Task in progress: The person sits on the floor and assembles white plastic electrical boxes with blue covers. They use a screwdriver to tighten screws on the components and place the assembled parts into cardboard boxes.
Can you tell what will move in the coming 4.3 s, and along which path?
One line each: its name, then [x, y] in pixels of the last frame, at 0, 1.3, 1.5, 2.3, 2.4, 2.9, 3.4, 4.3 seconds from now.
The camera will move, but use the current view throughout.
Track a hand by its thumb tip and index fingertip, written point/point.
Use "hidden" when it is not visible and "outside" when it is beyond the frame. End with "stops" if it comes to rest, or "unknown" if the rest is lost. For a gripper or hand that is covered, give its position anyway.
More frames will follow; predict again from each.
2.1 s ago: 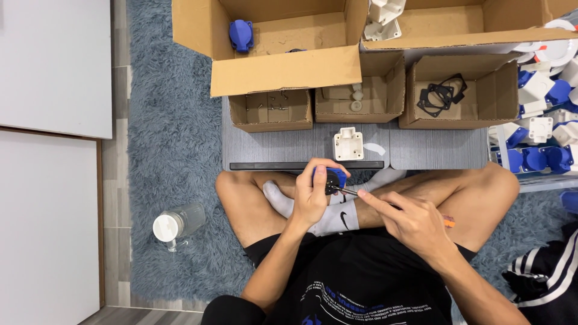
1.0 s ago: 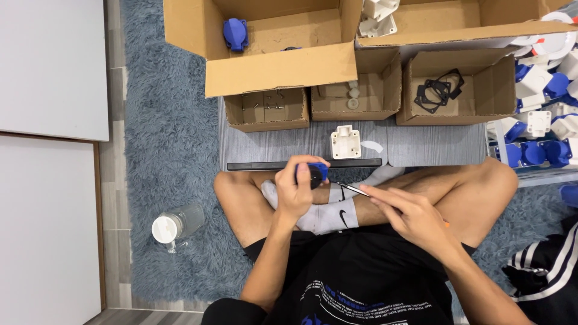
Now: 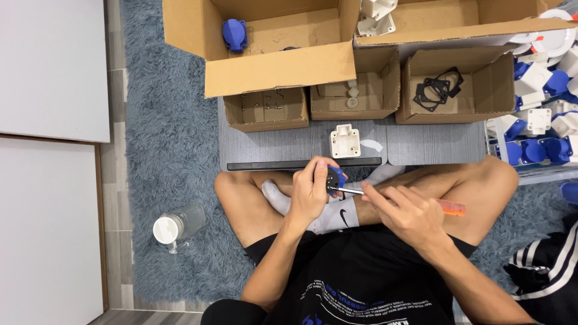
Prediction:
blue socket cover with black terminal block: [334, 179] [319, 181] [324, 183] [329, 188] [334, 191] [348, 201] [350, 203] [351, 209]
screwdriver with orange handle: [397, 199] [393, 207] [394, 206] [389, 203] [387, 205] [377, 212] stops
left hand: [322, 161]/[338, 172] [330, 193]/[320, 167] [338, 201]/[327, 164] [331, 185]/[335, 175] [327, 182]/[341, 173] [332, 184]/[356, 181] [335, 190]/[363, 185] [333, 189]/[355, 196]
right hand: [369, 196]/[363, 188] [375, 198]/[367, 199] [376, 197]/[368, 197] [362, 208]/[369, 187] [358, 210]/[366, 182] [347, 214]/[352, 188] [347, 213]/[352, 188] [346, 223]/[356, 193]

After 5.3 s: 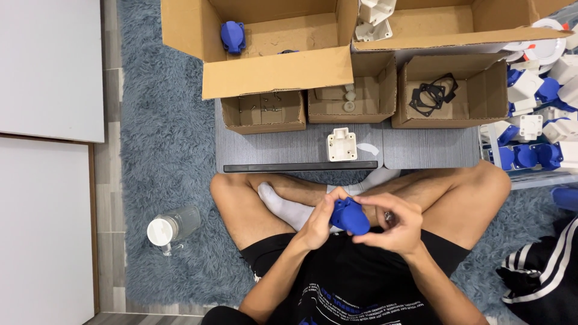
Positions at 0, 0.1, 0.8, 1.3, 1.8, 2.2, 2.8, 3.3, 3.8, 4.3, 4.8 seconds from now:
blue socket cover with black terminal block: [350, 217] [347, 217] [345, 212] [343, 205] [349, 201] [349, 197] [346, 195] [345, 196] stops
screwdriver with orange handle: [388, 218] [386, 222] [376, 229] [390, 214] [388, 215] [390, 214] [388, 214] [389, 202] [394, 209] [388, 205] [391, 213]
left hand: [328, 191]/[353, 209] [328, 193]/[353, 207] [336, 206]/[355, 193] [353, 222]/[354, 188] [357, 224]/[348, 177] [349, 212]/[344, 182] [344, 204]/[341, 173] [351, 215]/[345, 183] [349, 211]/[350, 184] [352, 218]/[349, 194] [339, 204]/[344, 184]
right hand: [349, 240]/[361, 198] [340, 240]/[354, 201] [338, 223]/[352, 199] [372, 206]/[366, 191] [364, 201]/[362, 190] [367, 205]/[363, 182] [358, 205]/[359, 191] [368, 197]/[358, 179] [362, 205]/[358, 187] [363, 205]/[357, 186] [359, 210]/[358, 192]

